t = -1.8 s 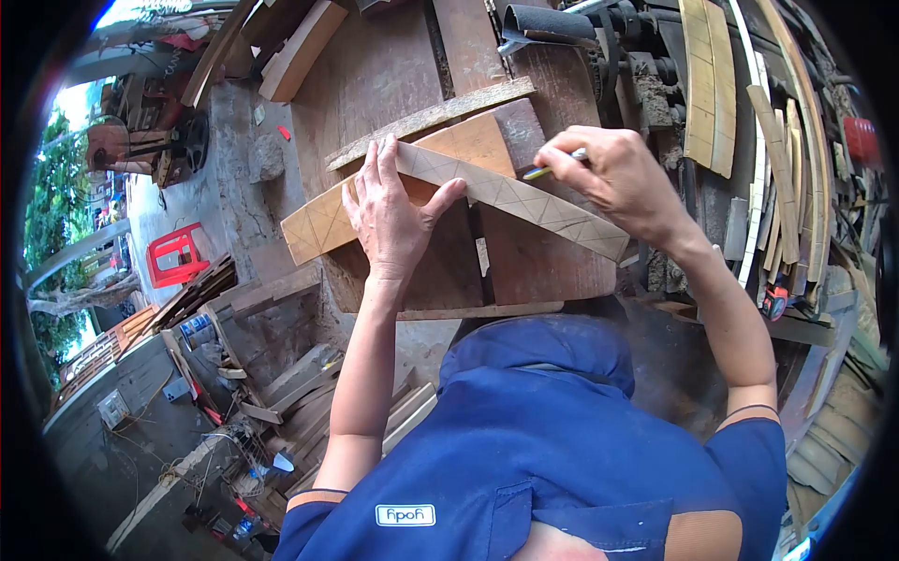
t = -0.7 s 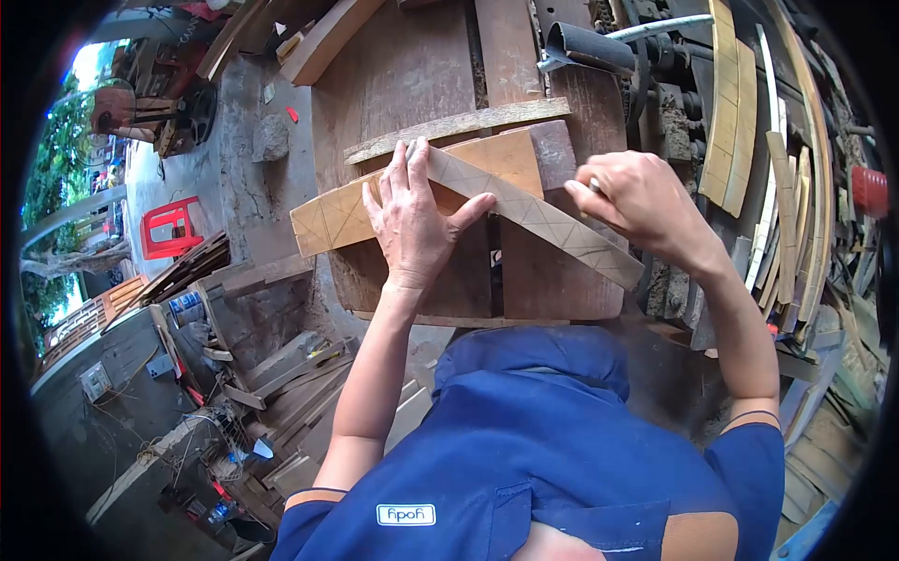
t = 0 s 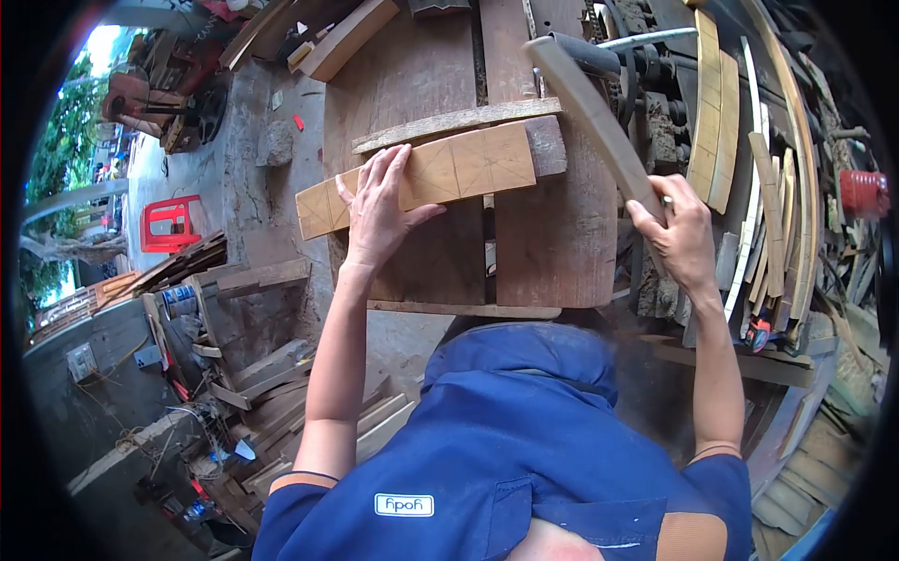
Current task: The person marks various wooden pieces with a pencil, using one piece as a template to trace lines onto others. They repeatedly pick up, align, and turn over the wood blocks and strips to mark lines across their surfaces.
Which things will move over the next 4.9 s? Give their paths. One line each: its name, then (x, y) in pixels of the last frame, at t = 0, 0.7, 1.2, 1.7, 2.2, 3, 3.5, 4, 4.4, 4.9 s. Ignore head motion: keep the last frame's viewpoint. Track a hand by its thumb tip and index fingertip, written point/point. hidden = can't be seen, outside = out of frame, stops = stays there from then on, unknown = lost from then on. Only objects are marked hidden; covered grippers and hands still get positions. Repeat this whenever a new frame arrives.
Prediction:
pale narrow wooden strip with pencil marks: (607, 137) (592, 172) (578, 180) (501, 229) (496, 208) (501, 209) (499, 208) (501, 208) (501, 208) (508, 205)
wide orange-brown curved board: (419, 175) (409, 176) (409, 174) (400, 170) stops
yellow pencil: (667, 202) (664, 256) (650, 255) (602, 237) (590, 180) (595, 189) (592, 186) (593, 187) (593, 186) (594, 140)
left hand: (439, 209)/(405, 143) (409, 210)/(428, 142) (401, 211)/(419, 141) (445, 275)/(450, 250) (441, 228)/(463, 228) stops
right hand: (631, 206)/(644, 185) (627, 258)/(640, 232) (617, 259)/(627, 233) (593, 244)/(580, 205) (590, 189)/(559, 157) (595, 196)/(563, 158) (594, 192)/(559, 156) (593, 196)/(562, 157) (593, 197)/(563, 158) (566, 152)/(554, 127)

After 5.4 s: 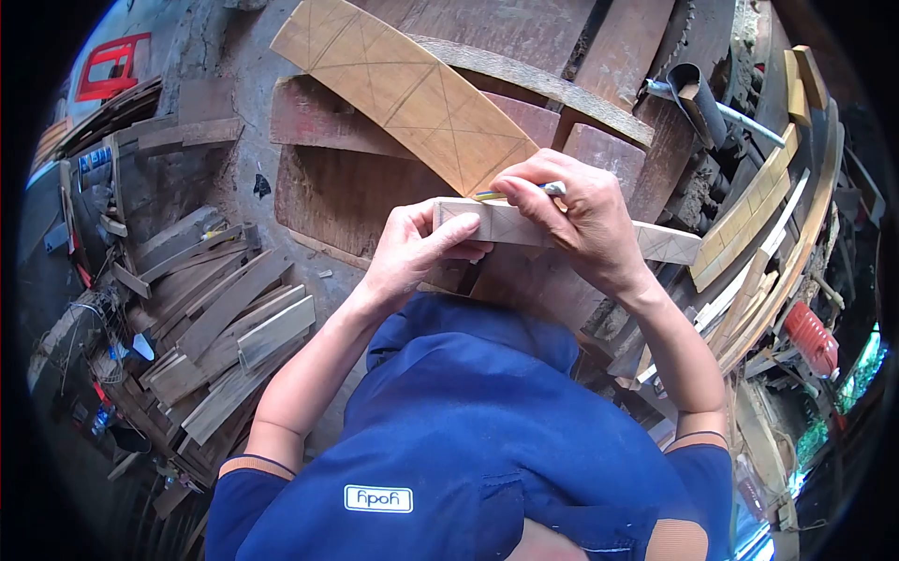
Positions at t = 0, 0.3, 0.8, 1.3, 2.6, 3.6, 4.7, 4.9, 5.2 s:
pale narrow wooden strip with pencil marks: (555, 229) (546, 229) (553, 225) (524, 244) (662, 228) (616, 205) (602, 76) (607, 85) (607, 85)
wide orange-brown curved board: (419, 101) (419, 101) (419, 101) (419, 101) (339, 7) (463, 122) (455, 149) (460, 165) (502, 188)
yellow pencil: (520, 192) (502, 188) (634, 206) (626, 288) hidden hidden hidden (622, 277) (602, 333)
left hand: (470, 217)/(481, 213) (472, 217)/(482, 213) (472, 217)/(483, 213) (459, 242)/(471, 233) (181, 25)/outside (415, 155)/(441, 158) (392, 182)/(413, 182) (398, 188)/(418, 190) (464, 221)/(483, 221)
right hand: (505, 189)/(503, 181) (481, 186)/(487, 181) (615, 194)/(627, 204) (605, 302)/(628, 253) (627, 332)/(640, 313) (592, 313)/(613, 297) (614, 215)/(654, 176) (548, 288)/(603, 224) (551, 331)/(621, 293)

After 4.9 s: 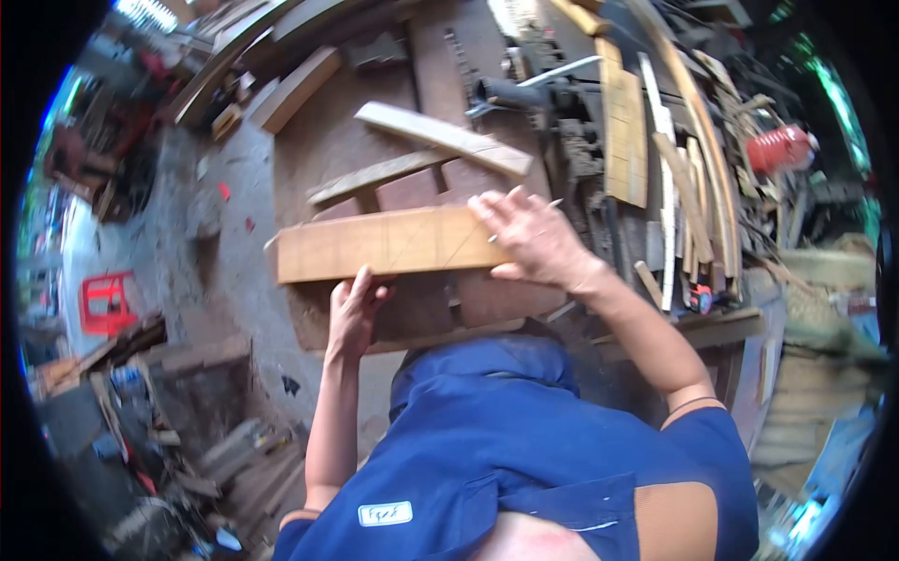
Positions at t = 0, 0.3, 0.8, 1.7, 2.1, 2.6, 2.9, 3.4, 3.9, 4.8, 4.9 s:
wide orange-brown curved board: (398, 241) (426, 234) (679, 172) (690, 178) stops
long yellow curved strip with cross lines: (614, 119) (614, 119) (614, 119) (644, 124) (547, 117) (393, 232) (380, 222) (388, 219) (390, 221) (379, 232) (385, 228)
yellow pencil: (527, 220) (556, 270) hidden hidden hidden hidden hidden hidden hidden hidden hidden
left hand: (364, 269)/(379, 268) (400, 250)/(417, 250) (477, 250)/(481, 239) (463, 265)/(468, 256) (468, 201)/(474, 188) (361, 249)/(380, 251) (377, 240)/(397, 241) (406, 234)/(420, 240) (411, 232)/(429, 242) (333, 268)/(313, 227) (322, 274)/(303, 225)
right hand: (494, 269)/(480, 199) (525, 301)/(534, 229) (680, 236)/(712, 225) (661, 195)/(652, 192) (645, 253)/(628, 242) (550, 247)/(535, 243) (540, 240)/(527, 216) (758, 226)/(761, 227) (732, 209)/(734, 204) (685, 164)/(674, 145) (499, 143)/(497, 122)

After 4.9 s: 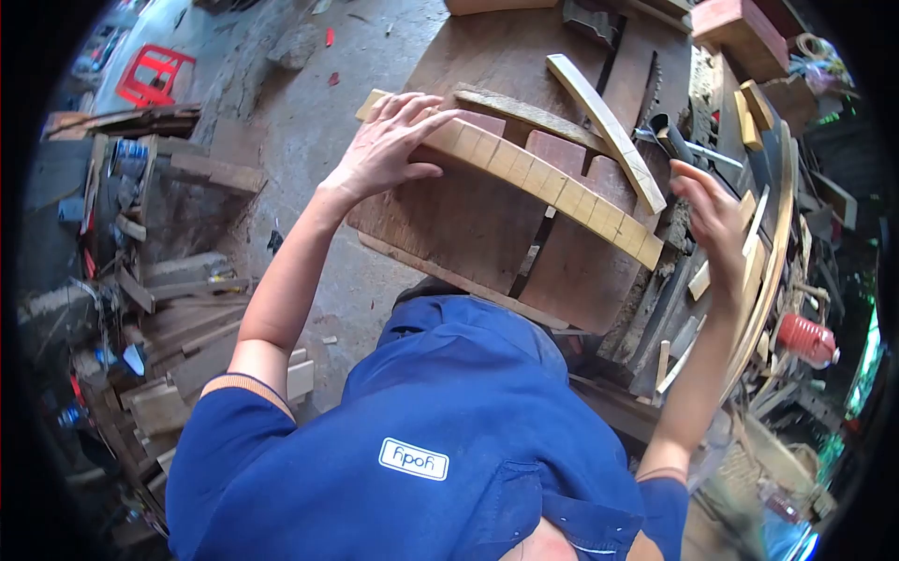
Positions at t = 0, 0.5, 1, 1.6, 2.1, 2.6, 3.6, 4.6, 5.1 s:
pale narrow wooden strip with pencil marks: (611, 129) (599, 111) (579, 94) (588, 142) (666, 236) (697, 235) (628, 179) (590, 190) (594, 192)
long yellow curved strip with cross lines: (523, 168) (524, 173) (500, 164) (484, 158) (517, 166) (533, 164) (496, 141) stops
yellow pencil: hidden (642, 154) (633, 155) (625, 223) (663, 287) (648, 269) (614, 234) (667, 210) (658, 196)
left hand: (435, 166)/(457, 109) (412, 146)/(428, 98) (379, 124)/(379, 88) (372, 112)/(382, 105) (366, 113)/(378, 103) (362, 113)/(373, 103) (614, 155)/(611, 101) (632, 156)/(615, 109) (635, 158)/(615, 110)
right hand: (685, 187)/(684, 168) (611, 160)/(633, 156) (605, 155)/(618, 134) (592, 213)/(609, 194) (652, 265)/(648, 255) (683, 258)/(671, 245) (602, 228)/(626, 232) (678, 200)/(657, 192) (665, 187)/(651, 182)

